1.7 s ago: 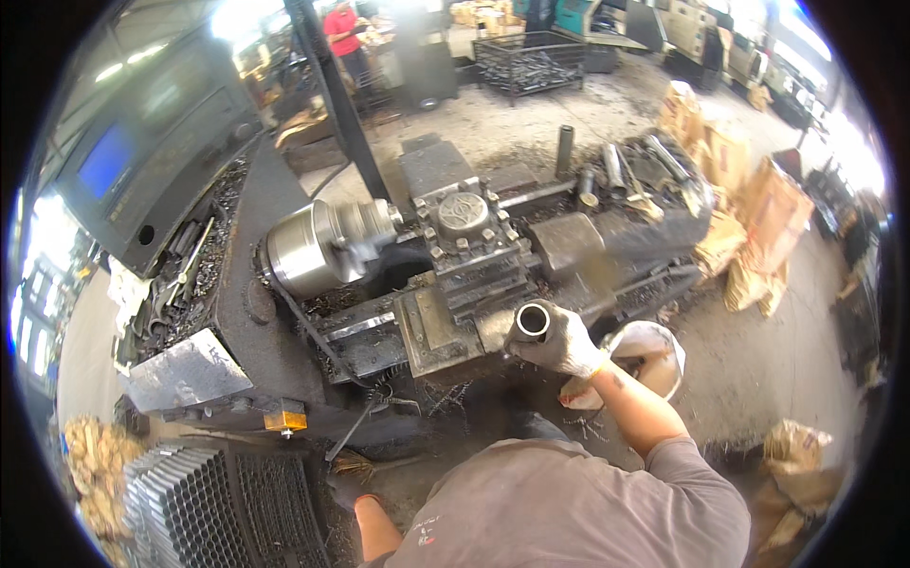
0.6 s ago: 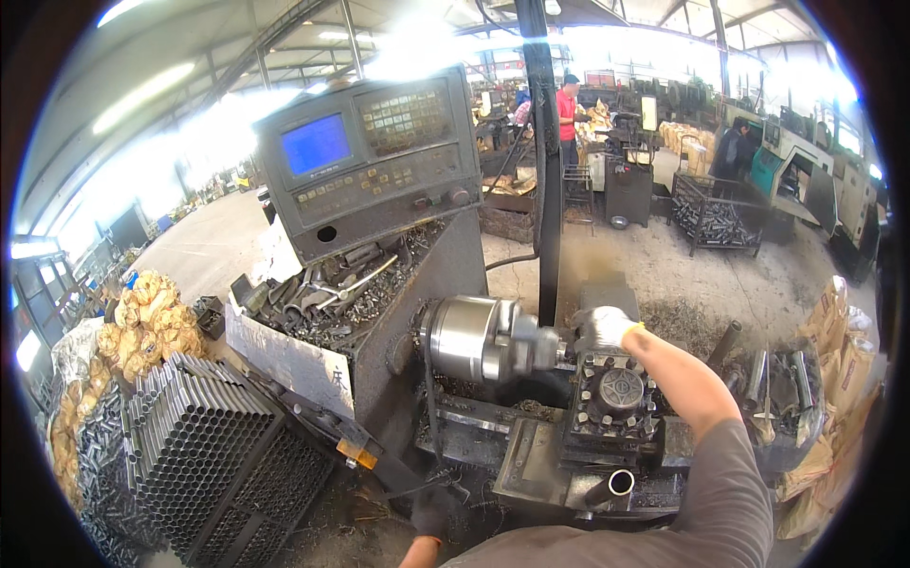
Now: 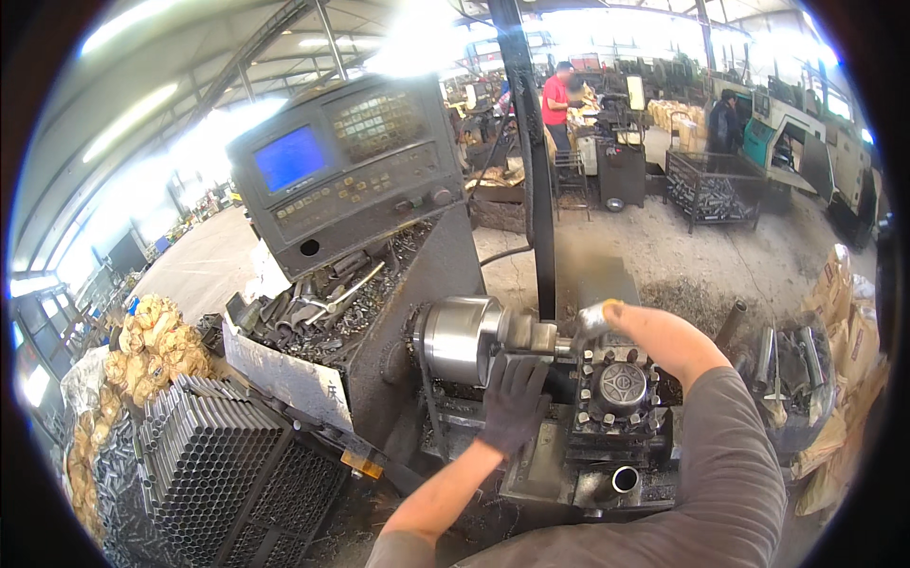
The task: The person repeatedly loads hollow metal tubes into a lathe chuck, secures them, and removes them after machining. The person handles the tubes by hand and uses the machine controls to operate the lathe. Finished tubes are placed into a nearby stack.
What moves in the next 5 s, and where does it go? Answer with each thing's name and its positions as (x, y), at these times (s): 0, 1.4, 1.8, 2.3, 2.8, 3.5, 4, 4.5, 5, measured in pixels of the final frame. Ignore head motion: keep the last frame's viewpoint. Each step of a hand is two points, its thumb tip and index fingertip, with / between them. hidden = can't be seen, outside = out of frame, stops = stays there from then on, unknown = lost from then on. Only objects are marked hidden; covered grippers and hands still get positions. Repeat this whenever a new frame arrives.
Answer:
hollow steel tube: (616, 484) (616, 484) (595, 410) (581, 350) (538, 335) (545, 336) hidden hidden hidden
left hand: (548, 398)/(542, 364) (548, 277)/(530, 253) (503, 439)/(505, 429) (342, 481)/(356, 477) (350, 477)/(360, 478) (424, 228)/(396, 196) (459, 567)/(452, 564) outside outside
right hand: (575, 349)/(581, 349) (678, 501)/(689, 480) (632, 411)/(626, 385) (611, 362)/(616, 359) (565, 344)/(558, 319) (620, 484)/(611, 468) (502, 536)/(488, 528) (479, 536)/(477, 533) (372, 551)/(370, 550)

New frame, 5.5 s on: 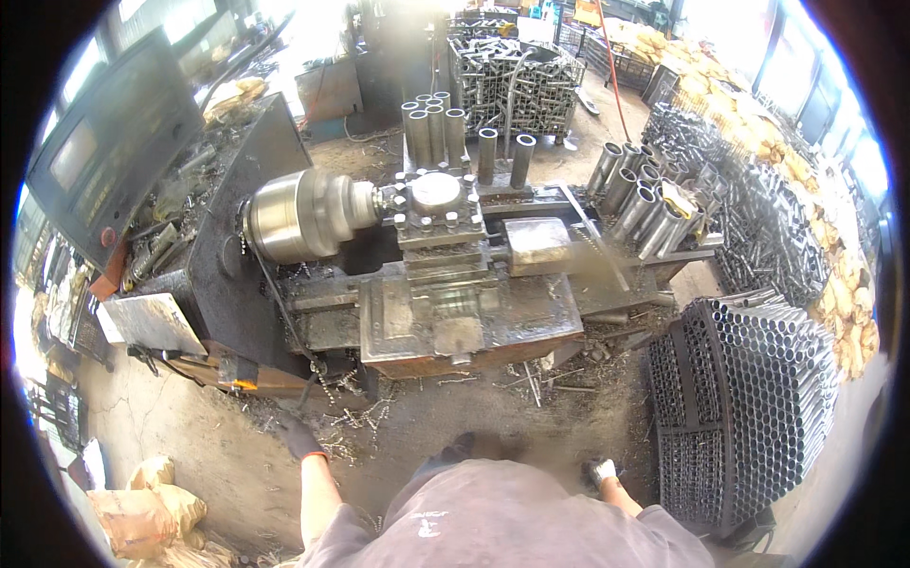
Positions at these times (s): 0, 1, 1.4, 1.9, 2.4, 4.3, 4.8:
hollow steel tube: hidden hidden (808, 347) (812, 350) (640, 374) (385, 286) (385, 286)
hollow steel tube: hidden hidden (819, 353) (819, 356) (650, 375) (466, 309) (466, 309)
left hand: (289, 416)/(287, 421) (474, 376)/(467, 367) (597, 385)/(590, 379) (587, 390)/(579, 394) (599, 388)/(596, 379) (338, 359)/(320, 340) (388, 222)/(380, 194)
right hand: (584, 464)/(581, 466) (746, 389)/(754, 388) (808, 338)/(812, 356) (807, 349)/(812, 346) (657, 400)/(621, 365) (381, 118)/(378, 106) (400, 220)/(411, 209)

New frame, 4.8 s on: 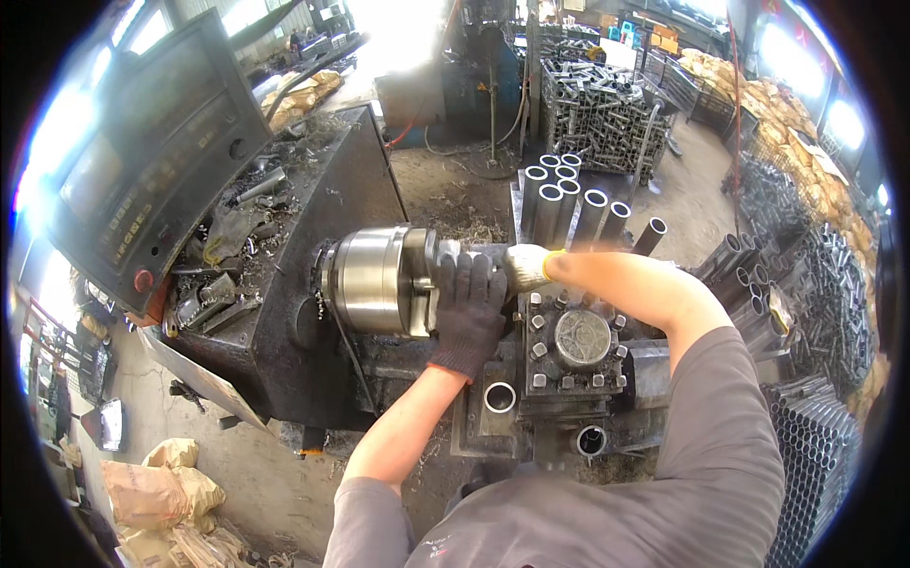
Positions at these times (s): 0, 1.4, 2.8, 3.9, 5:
hollow steel tube: (499, 399) (499, 399) (530, 281) (488, 282) hidden
hollow steel tube: (498, 266) (553, 286) hidden (618, 240) (488, 532)
left hand: (502, 308)/(499, 276) (504, 299)/(505, 262) (429, 412)/(427, 406) (224, 350)/(196, 333) outside
right hand: (504, 289)/(516, 276) (585, 296)/(574, 290) (562, 292)/(572, 276) (619, 261)/(623, 238) (481, 547)/(466, 530)

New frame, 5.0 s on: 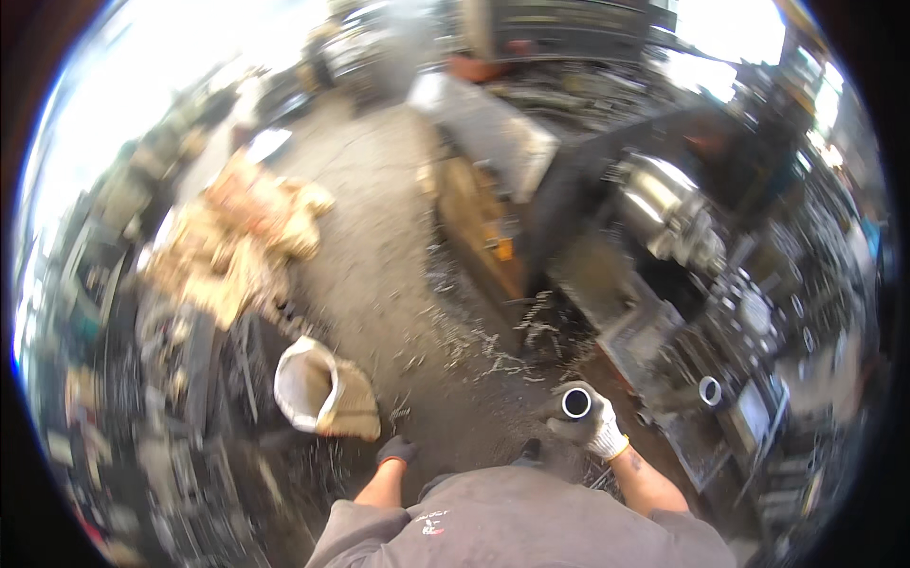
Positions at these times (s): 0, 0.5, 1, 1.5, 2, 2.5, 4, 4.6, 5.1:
hollow steel tube: hidden hidden outside outside outside outside (190, 561) (222, 406) hidden
hollow steel tube: (574, 409) (321, 478) (220, 522) (207, 527) stops
left hand: (419, 447)/(409, 445) outside outside outside outside outside (205, 566)/outside outside outside
right hand: (548, 421)/(557, 396) (335, 490)/(318, 472) (239, 528)/(224, 521) (172, 521)/(167, 525) (205, 565)/(208, 563) (199, 562)/(207, 566) (205, 546)/(204, 536) (242, 409)/(246, 399) (223, 536)/(208, 534)

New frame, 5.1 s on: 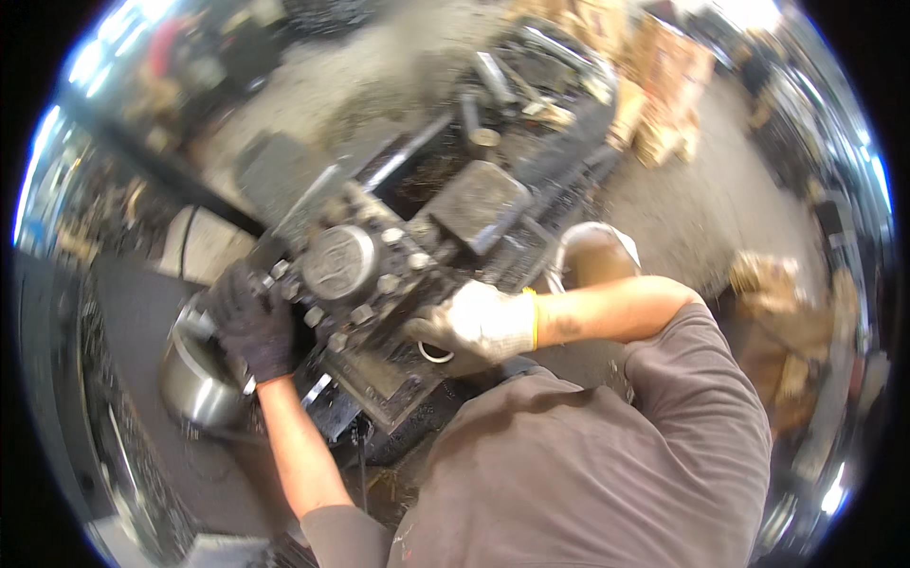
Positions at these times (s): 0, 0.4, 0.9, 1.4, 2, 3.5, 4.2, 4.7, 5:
hollow steel tube: (438, 345) (253, 239) (297, 250) (248, 295) (234, 318) hidden hidden hidden hidden
left hand: (275, 288)/(239, 268) (339, 476)/(336, 467) (323, 538)/(332, 531) (330, 530)/(337, 525) (164, 432)/(130, 435) (601, 445)/(602, 441) (627, 488)/(623, 486) (715, 381)/(721, 373) (748, 396)/(745, 385)
right hand: (449, 365)/(416, 326) (312, 198)/(293, 187) (342, 223)/(330, 218) (280, 267)/(260, 266) (470, 200)/(432, 193) (439, 480)/(435, 474) (476, 518)/(471, 514) outside outside

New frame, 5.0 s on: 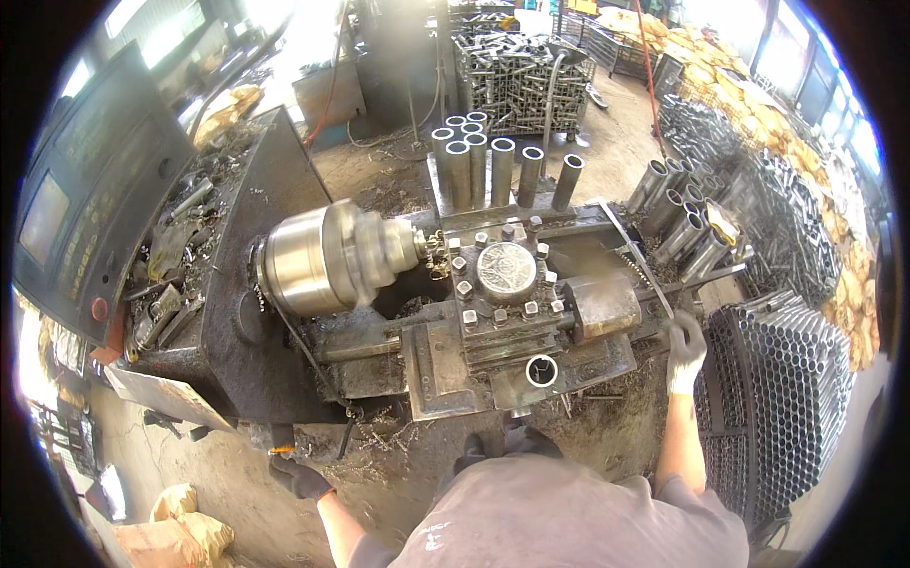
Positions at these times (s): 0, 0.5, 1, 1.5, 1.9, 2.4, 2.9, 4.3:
hollow steel tube: (408, 241) (408, 241) (408, 241) (408, 241) (408, 241) (482, 236) stops
hollow steel tube: (535, 379) (535, 379) (535, 379) (535, 379) (535, 379) (535, 379) (517, 385) (403, 235)
left hand: (275, 461)/(272, 457) (328, 456)/(329, 457) (418, 513)/(410, 511) (393, 484)/(393, 486) (405, 374)/(386, 356) (425, 241)/(420, 220) (468, 391)/(456, 359) (267, 474)/(288, 475)
right hand: (673, 327)/(673, 315) (439, 245)/(444, 213) (437, 253)/(426, 251) (427, 184)/(419, 178) (433, 263)/(440, 251) (518, 243)/(515, 234) (538, 386)/(527, 374) (420, 251)/(404, 229)

